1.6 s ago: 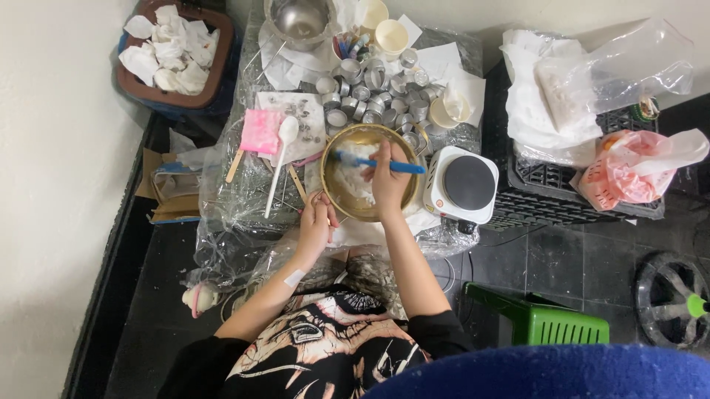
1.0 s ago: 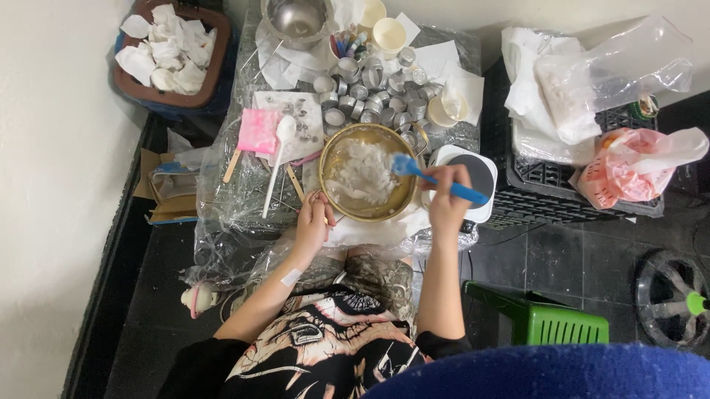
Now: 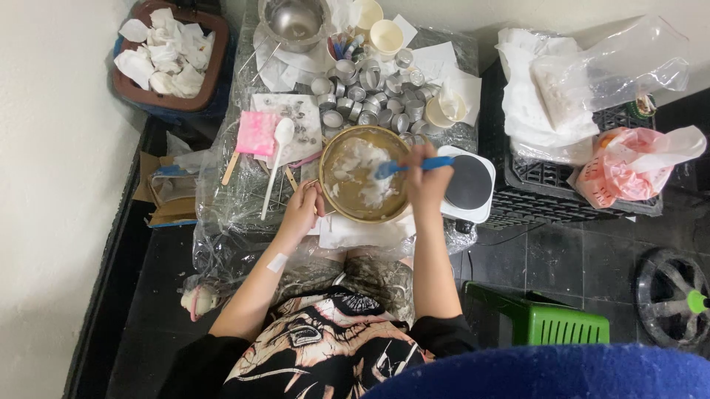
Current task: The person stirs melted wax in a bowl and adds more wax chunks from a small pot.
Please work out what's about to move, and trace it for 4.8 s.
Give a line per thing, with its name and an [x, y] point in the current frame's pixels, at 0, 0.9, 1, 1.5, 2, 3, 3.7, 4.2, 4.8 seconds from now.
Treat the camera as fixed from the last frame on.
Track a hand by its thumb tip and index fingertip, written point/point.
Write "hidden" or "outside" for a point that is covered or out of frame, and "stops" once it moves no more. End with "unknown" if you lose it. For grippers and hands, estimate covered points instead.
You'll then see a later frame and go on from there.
blue spatula: [414, 166] [419, 185] [399, 189] [424, 181] [406, 178] [414, 171] [367, 158] [364, 168] [389, 150]
right hand: [412, 147]/[408, 162] [413, 165]/[406, 179] [400, 168]/[398, 183] [408, 163]/[413, 175] [391, 164]/[402, 172] [406, 149]/[407, 158] [354, 146]/[358, 154] [357, 155]/[356, 158] [383, 134]/[384, 137]

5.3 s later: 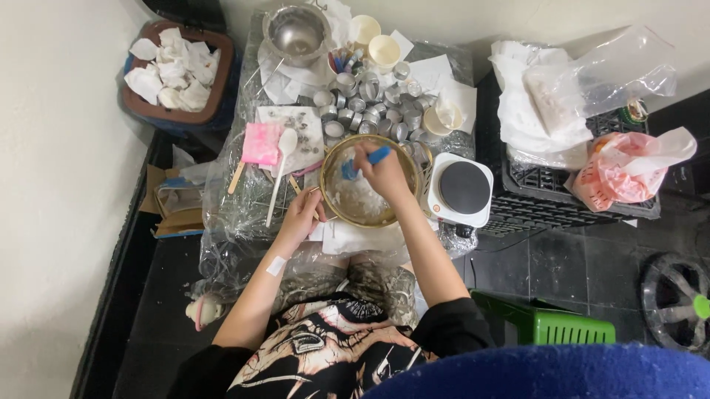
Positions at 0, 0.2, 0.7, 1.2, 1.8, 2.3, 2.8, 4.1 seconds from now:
blue spatula: [366, 162] [416, 151] [423, 201] [399, 178] [398, 202] [375, 170] [414, 198] [386, 169]
right hand: [367, 149]/[363, 152] [413, 133]/[414, 145] [411, 189]/[417, 196] [388, 162]/[389, 170] [389, 189]/[391, 194] [362, 157]/[366, 163] [404, 177]/[406, 192] [375, 159]/[379, 163]

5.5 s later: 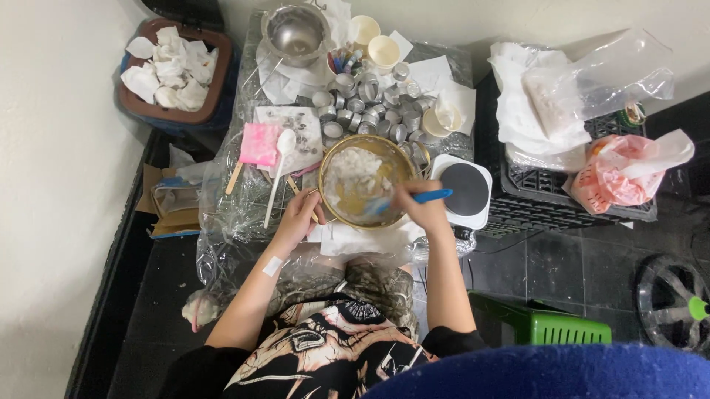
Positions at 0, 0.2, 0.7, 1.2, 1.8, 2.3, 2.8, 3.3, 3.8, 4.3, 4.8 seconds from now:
blue spatula: [408, 199] [392, 190] [382, 183] [400, 213] [389, 188] [375, 187] [374, 183] [386, 193] [393, 192] [410, 198] [421, 198]
right hand: [399, 188]/[396, 197] [379, 181]/[381, 183] [366, 174]/[371, 180] [386, 194]/[386, 209] [376, 170]/[374, 185] [366, 175]/[363, 184] [362, 168]/[369, 177] [372, 185]/[379, 186] [377, 180]/[383, 192] [402, 185]/[403, 190] [414, 178]/[412, 187]

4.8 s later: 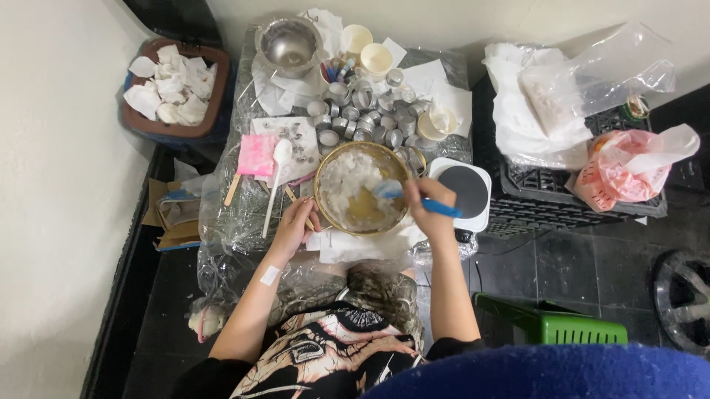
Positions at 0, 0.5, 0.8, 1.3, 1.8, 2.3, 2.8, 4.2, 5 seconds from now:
blue spatula: [417, 202] [415, 184] [400, 162] [412, 175] [360, 169] [372, 151] [371, 199] [388, 213] [391, 217]
right hand: [409, 182]/[408, 191] [406, 169]/[411, 173] [394, 155]/[393, 154] [408, 168]/[406, 166] [355, 170]/[350, 166] [372, 147]/[366, 150] [369, 198]/[367, 205] [387, 202]/[381, 206] [391, 206]/[386, 210]

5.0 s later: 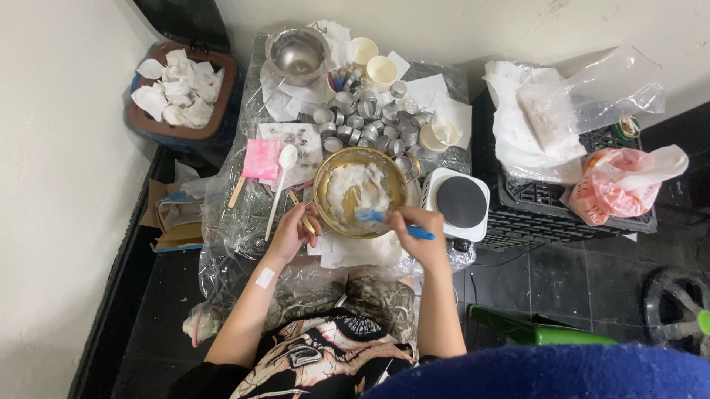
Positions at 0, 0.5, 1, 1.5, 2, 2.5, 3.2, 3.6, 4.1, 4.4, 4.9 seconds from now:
blue spatula: [395, 224] [399, 206] [382, 202] [399, 202] [381, 190] [398, 204] [416, 212] [396, 194] [349, 213] [370, 192] [379, 206]
right hand: [395, 213]/[390, 217] [398, 196]/[394, 199] [379, 193]/[386, 200] [401, 186]/[402, 197] [382, 187]/[384, 188] [400, 194]/[399, 197] [413, 193]/[409, 205] [396, 179]/[395, 189] [338, 205]/[346, 211] [361, 177]/[362, 185] [379, 190]/[377, 200]

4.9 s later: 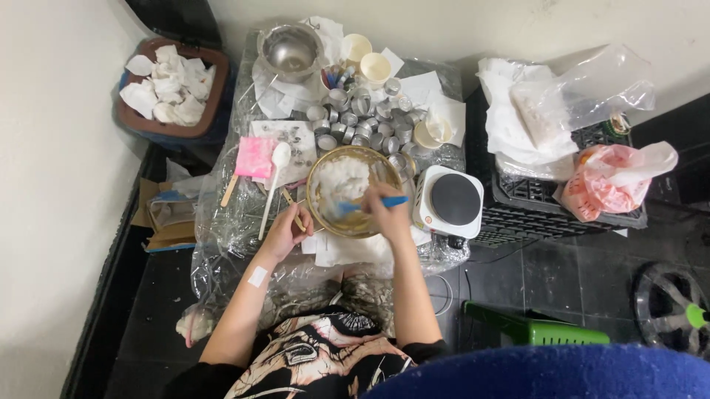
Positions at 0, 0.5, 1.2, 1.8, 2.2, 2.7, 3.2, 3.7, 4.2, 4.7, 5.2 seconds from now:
blue spatula: [373, 204] [404, 180] [397, 180] [410, 189] [404, 177] [401, 202] [388, 221] [381, 205] [356, 222] [395, 223] [376, 226]
left hand: [293, 203]/[303, 223] [294, 203]/[304, 224] [297, 208]/[308, 221] [297, 208]/[311, 222] [288, 204]/[301, 218] [288, 206]/[302, 219] [296, 208]/[314, 224] [304, 214]/[323, 227] [314, 211]/[328, 225] [300, 209]/[312, 221] [303, 209]/[314, 220]
right hand: [373, 188]/[371, 198] [396, 171]/[392, 180] [394, 192]/[391, 184] [401, 195]/[401, 192] [392, 181]/[396, 177] [387, 195]/[393, 198] [381, 204]/[378, 223] [396, 197]/[384, 204] [352, 226]/[344, 224] [396, 219]/[390, 219] [381, 223]/[376, 222]

